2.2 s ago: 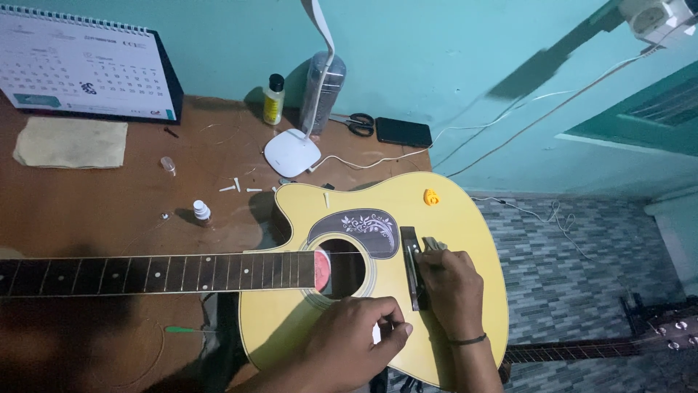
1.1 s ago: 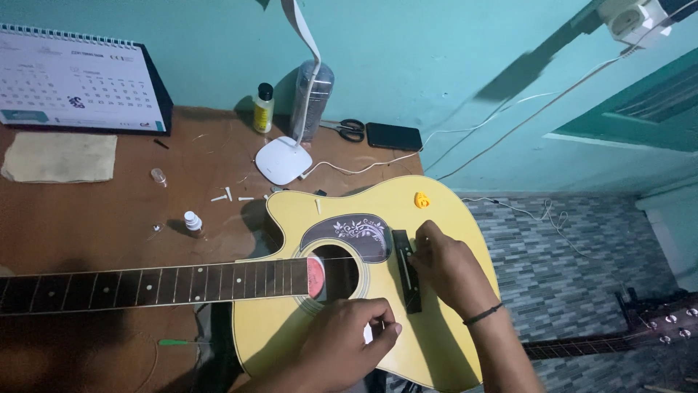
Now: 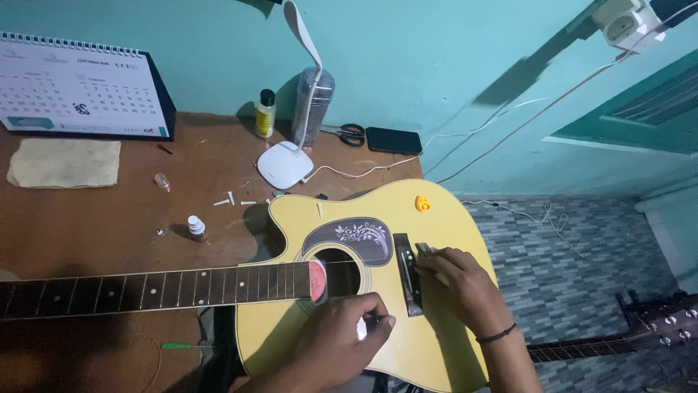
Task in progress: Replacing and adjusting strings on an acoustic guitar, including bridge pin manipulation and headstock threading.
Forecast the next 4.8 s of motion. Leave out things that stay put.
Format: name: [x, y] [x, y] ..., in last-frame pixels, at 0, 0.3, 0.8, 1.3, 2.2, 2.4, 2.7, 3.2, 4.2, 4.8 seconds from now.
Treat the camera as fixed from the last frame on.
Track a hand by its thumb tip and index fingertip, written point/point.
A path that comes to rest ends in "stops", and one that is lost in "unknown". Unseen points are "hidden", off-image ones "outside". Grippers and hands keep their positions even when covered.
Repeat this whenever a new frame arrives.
white bridge pin: [320, 210] [320, 210] [320, 210] [320, 210] [320, 210] [320, 210] [320, 210] [320, 210] [321, 201] [384, 212]
thin metal guitar string: [341, 261] [341, 262] [341, 261] [341, 262] [338, 262] [338, 262] [336, 262] [337, 263] [325, 264] [340, 260]
left hand: [391, 321]/[382, 329] [390, 319]/[380, 329] [390, 317]/[381, 327] [387, 317]/[378, 326] [385, 318]/[373, 328] [384, 316]/[373, 326] [382, 312]/[369, 323] [372, 324]/[360, 336] [348, 312]/[339, 324] [348, 312]/[337, 325]
right hand: [424, 275]/[420, 264] [426, 276]/[420, 265] [421, 268]/[415, 268] [419, 269]/[415, 269] [414, 273]/[415, 267] [419, 273]/[416, 270] [406, 281]/[405, 269] [409, 275]/[408, 271] [331, 209]/[326, 196] [382, 216]/[384, 188]

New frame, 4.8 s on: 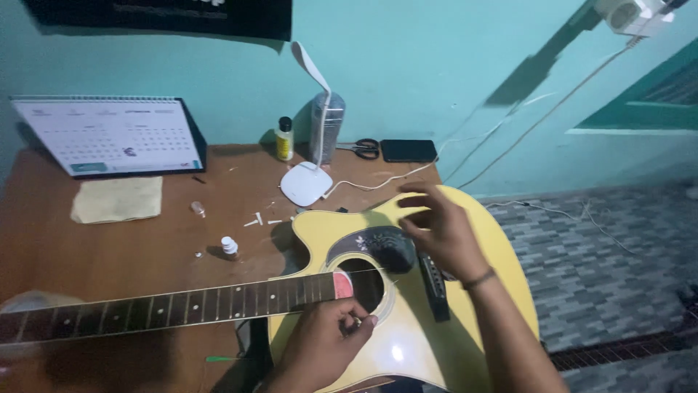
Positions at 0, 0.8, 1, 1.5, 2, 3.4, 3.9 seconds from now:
white bridge pin: [401, 222] [439, 265] [434, 264] [431, 264] [437, 258] [436, 259] hidden
thin metal guitar string: [362, 271] [367, 272] [366, 271] [366, 272] [366, 272] [367, 270] [361, 287]
left hand: [374, 320]/[365, 334] [373, 323]/[362, 339] [372, 323]/[362, 338] [372, 323]/[361, 339] [371, 322]/[361, 338] [377, 322]/[371, 334] [342, 344]/[334, 360]
right hand: [400, 226]/[399, 199] [438, 275]/[440, 261] [438, 276]/[439, 261] [436, 268]/[440, 268] [445, 261]/[451, 259] [450, 265]/[459, 274] [428, 297]/[413, 277]

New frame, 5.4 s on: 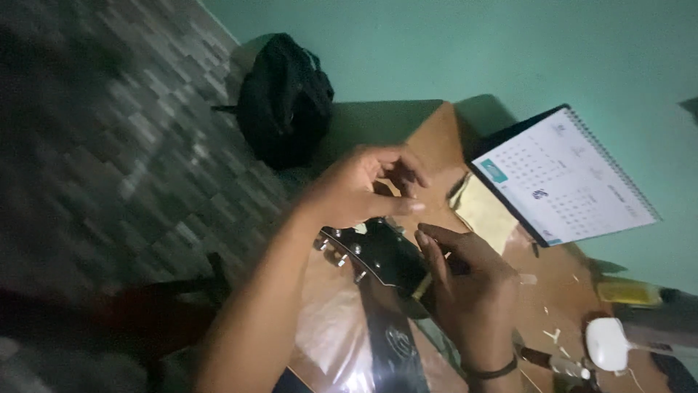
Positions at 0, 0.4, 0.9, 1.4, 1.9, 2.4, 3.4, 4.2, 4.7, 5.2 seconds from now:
thin metal guitar string: [421, 218] [409, 210] [404, 210] [394, 217] [394, 229] [390, 241] [385, 229] [386, 224] stops
left hand: [423, 212]/[425, 190] [409, 209]/[419, 196] [401, 207]/[415, 192] [396, 212]/[406, 183] [377, 162]/[359, 172] [387, 174]/[359, 168] [387, 171]/[363, 173] [385, 215]/[379, 216] [372, 218]/[387, 214] [375, 220]/[390, 217]
right hand: [427, 241]/[426, 233] [410, 222]/[410, 216] [411, 224]/[408, 217] [402, 229]/[399, 221] [407, 240]/[402, 232] [395, 244]/[396, 239] [394, 241]/[392, 233] [390, 230]/[391, 235] [390, 232]/[391, 232] [394, 232]/[398, 234]

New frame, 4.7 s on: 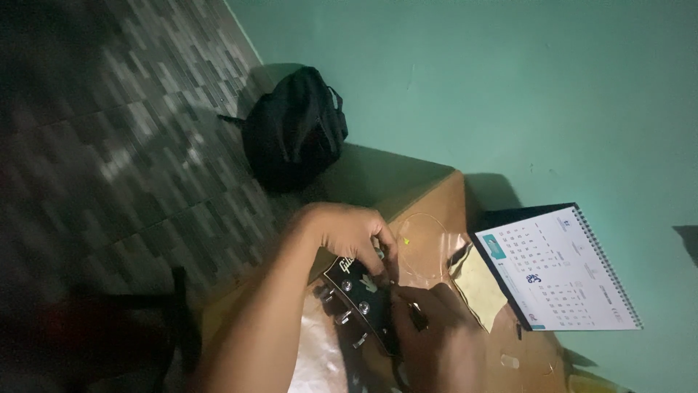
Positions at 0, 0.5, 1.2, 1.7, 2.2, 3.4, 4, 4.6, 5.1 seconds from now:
thin metal guitar string: [393, 283] [391, 284] [389, 286] [391, 287] [393, 289] [390, 287] [393, 289] [422, 321] [407, 331]
left hand: [379, 275]/[393, 273] [384, 279]/[397, 278] [383, 281]/[393, 278] [383, 279]/[394, 279] [385, 282]/[393, 279] [384, 287]/[392, 280] [379, 286]/[383, 254] [381, 292]/[388, 250] [373, 300]/[388, 256]
right hand: [396, 295]/[396, 294] [398, 294]/[399, 296] [396, 299]/[396, 296] [399, 301]/[399, 299] [399, 305]/[398, 302] [398, 304]/[393, 293] [408, 303]/[402, 300] [387, 375]/[426, 312] outside/[427, 369]

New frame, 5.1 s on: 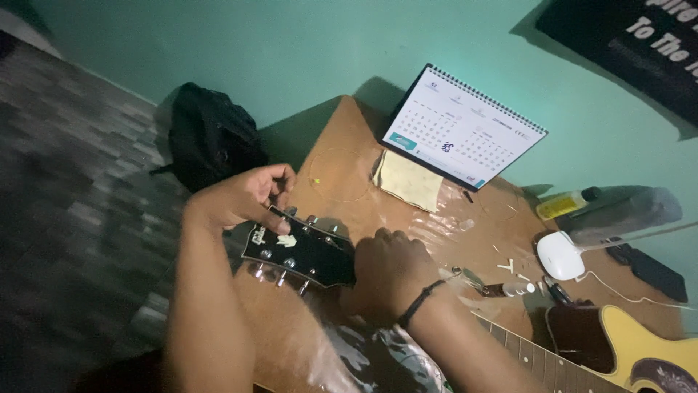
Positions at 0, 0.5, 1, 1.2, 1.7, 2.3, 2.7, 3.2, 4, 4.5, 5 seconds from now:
thin metal guitar string: [338, 245] [338, 245] [313, 242] [312, 243] [313, 238] [335, 251] [335, 251] [335, 251] [332, 251] [301, 249] [311, 248]
left hand: [291, 237]/[290, 197] [289, 241]/[293, 209] [291, 237]/[292, 211] [292, 235]/[290, 210] [294, 205]/[276, 207] [295, 200]/[283, 195] [296, 201]/[283, 194] [295, 219]/[286, 201] [286, 224]/[287, 207] [289, 243]/[310, 214] [286, 236]/[297, 221]
right hand: [342, 307]/[366, 263] [341, 254]/[348, 250] [317, 250]/[317, 245] [316, 248]/[317, 244] [305, 247]/[317, 227] [357, 313]/[382, 255] [378, 290]/[379, 272] [371, 294]/[376, 262] [340, 259]/[344, 259] [309, 268]/[308, 257] [329, 276]/[320, 267]

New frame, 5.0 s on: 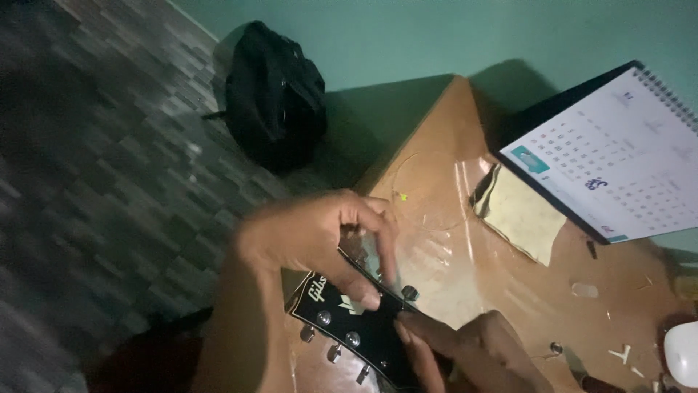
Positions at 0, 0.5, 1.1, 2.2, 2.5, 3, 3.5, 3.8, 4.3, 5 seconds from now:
thin metal guitar string: [397, 311] [400, 305] [400, 298] [394, 306] [386, 312] [394, 309] [395, 303] [394, 307] [394, 303] [389, 299]
left hand: [373, 304]/[390, 280] [393, 313]/[401, 295] [396, 299]/[405, 287] [381, 262]/[392, 254] [385, 264]/[391, 252] [372, 288]/[391, 261] [374, 286]/[391, 256] [376, 286]/[392, 255] [373, 289]/[392, 256] [378, 286]/[389, 247]
right hand: [408, 344]/[395, 325] [417, 324]/[400, 322] [371, 326]/[396, 297] [405, 330]/[402, 318] [396, 324]/[390, 323] [401, 325]/[397, 317] [406, 326]/[400, 313] [407, 330]/[400, 318] [406, 326]/[400, 311] [399, 319]/[394, 302]

